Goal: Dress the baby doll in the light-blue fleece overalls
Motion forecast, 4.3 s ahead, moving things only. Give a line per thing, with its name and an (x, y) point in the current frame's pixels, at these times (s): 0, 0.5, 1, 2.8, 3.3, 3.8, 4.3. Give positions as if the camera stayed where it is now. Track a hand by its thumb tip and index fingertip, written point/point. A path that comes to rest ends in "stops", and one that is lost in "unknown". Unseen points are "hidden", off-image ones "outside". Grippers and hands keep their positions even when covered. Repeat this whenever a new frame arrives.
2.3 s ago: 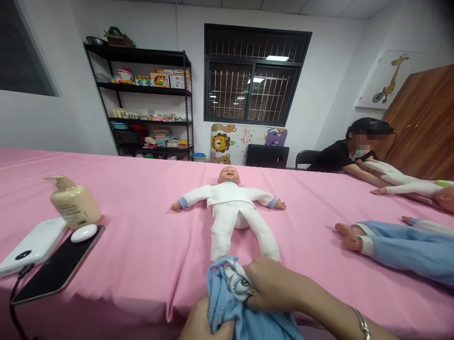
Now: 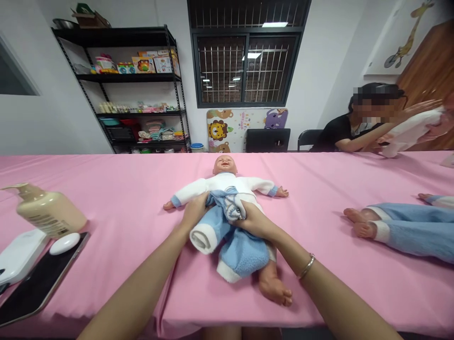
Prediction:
light-blue fleece overalls: (231, 231) (230, 225) (234, 231) (262, 261) (239, 230) (242, 221) (238, 223)
left hand: (217, 203)/(217, 199) (211, 195)/(208, 205) (232, 221)/(227, 197) (255, 253)/(256, 256) (239, 195)/(238, 194) (238, 194)/(236, 190) (242, 181)/(240, 181)
right hand: (229, 220)/(227, 211) (234, 201)/(233, 201) (238, 199)/(236, 199) unknown

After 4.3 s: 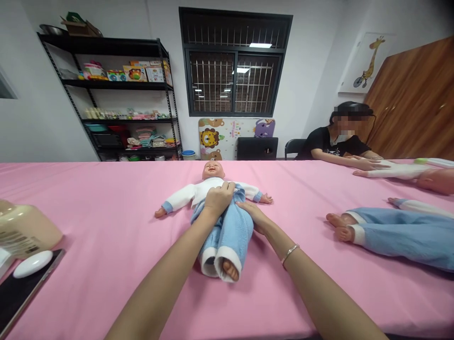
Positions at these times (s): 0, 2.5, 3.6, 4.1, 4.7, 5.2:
light-blue fleece overalls: (228, 231) (222, 228) (224, 232) (223, 226) (235, 240) (235, 240)
baby doll in white top: (219, 203) (218, 212) (219, 215) (218, 211) (228, 220) (228, 219)
left hand: (232, 189)/(231, 189) (195, 200)/(194, 204) (198, 200)/(197, 195) unknown

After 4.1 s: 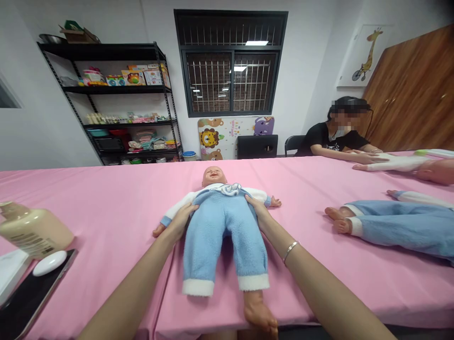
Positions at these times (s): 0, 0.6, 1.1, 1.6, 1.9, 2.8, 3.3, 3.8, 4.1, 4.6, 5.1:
light-blue fleece overalls: (225, 224) (237, 236) (237, 236) (236, 236) (235, 235) (233, 241) (234, 244) (226, 242) (228, 239) (232, 237) (231, 235)
baby doll in white top: (220, 210) (230, 217) (229, 216) (229, 216) (229, 216) (227, 218) (226, 220) (226, 218) (225, 219) (226, 218) (227, 215)
right hand: (245, 195)/(241, 199) (253, 194)/(249, 196) (247, 193)/(248, 191) (239, 198)/(240, 194) (243, 192)/(246, 184) (202, 186)/(191, 182) (193, 196)/(196, 189) (207, 181)/(207, 179) (207, 193)/(209, 187) (243, 201)/(249, 210) (250, 199)/(250, 209)

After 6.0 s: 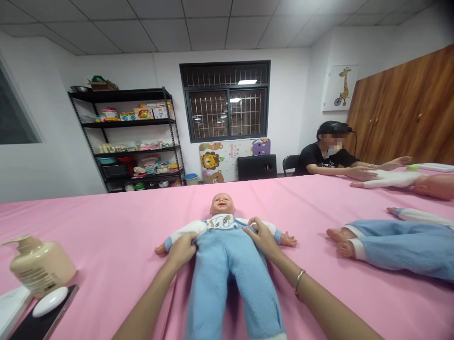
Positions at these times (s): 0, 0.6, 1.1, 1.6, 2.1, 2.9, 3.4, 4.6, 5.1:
light-blue fleece overalls: (228, 264) (230, 265) (226, 261) (229, 265) (233, 266) (237, 267) (238, 267) (235, 263) (228, 260)
baby doll in white top: (225, 243) (226, 243) (224, 241) (224, 242) (226, 239) (227, 239) (228, 239) (223, 236) (215, 238)
left hand: (194, 247)/(200, 246) (255, 238)/(251, 234) (252, 236)/(248, 233) (258, 236)/(247, 230) (247, 223)/(247, 210) (254, 225)/(248, 209) (249, 222)/(253, 212) (244, 224)/(244, 218) (235, 211)/(235, 198)
right hand: (243, 227)/(247, 228) (270, 239)/(274, 214) (279, 218)/(274, 212) (268, 214)/(281, 202) (261, 218)/(265, 202) (256, 220)/(252, 211) (251, 220)/(251, 222) (243, 208)/(246, 215) unknown

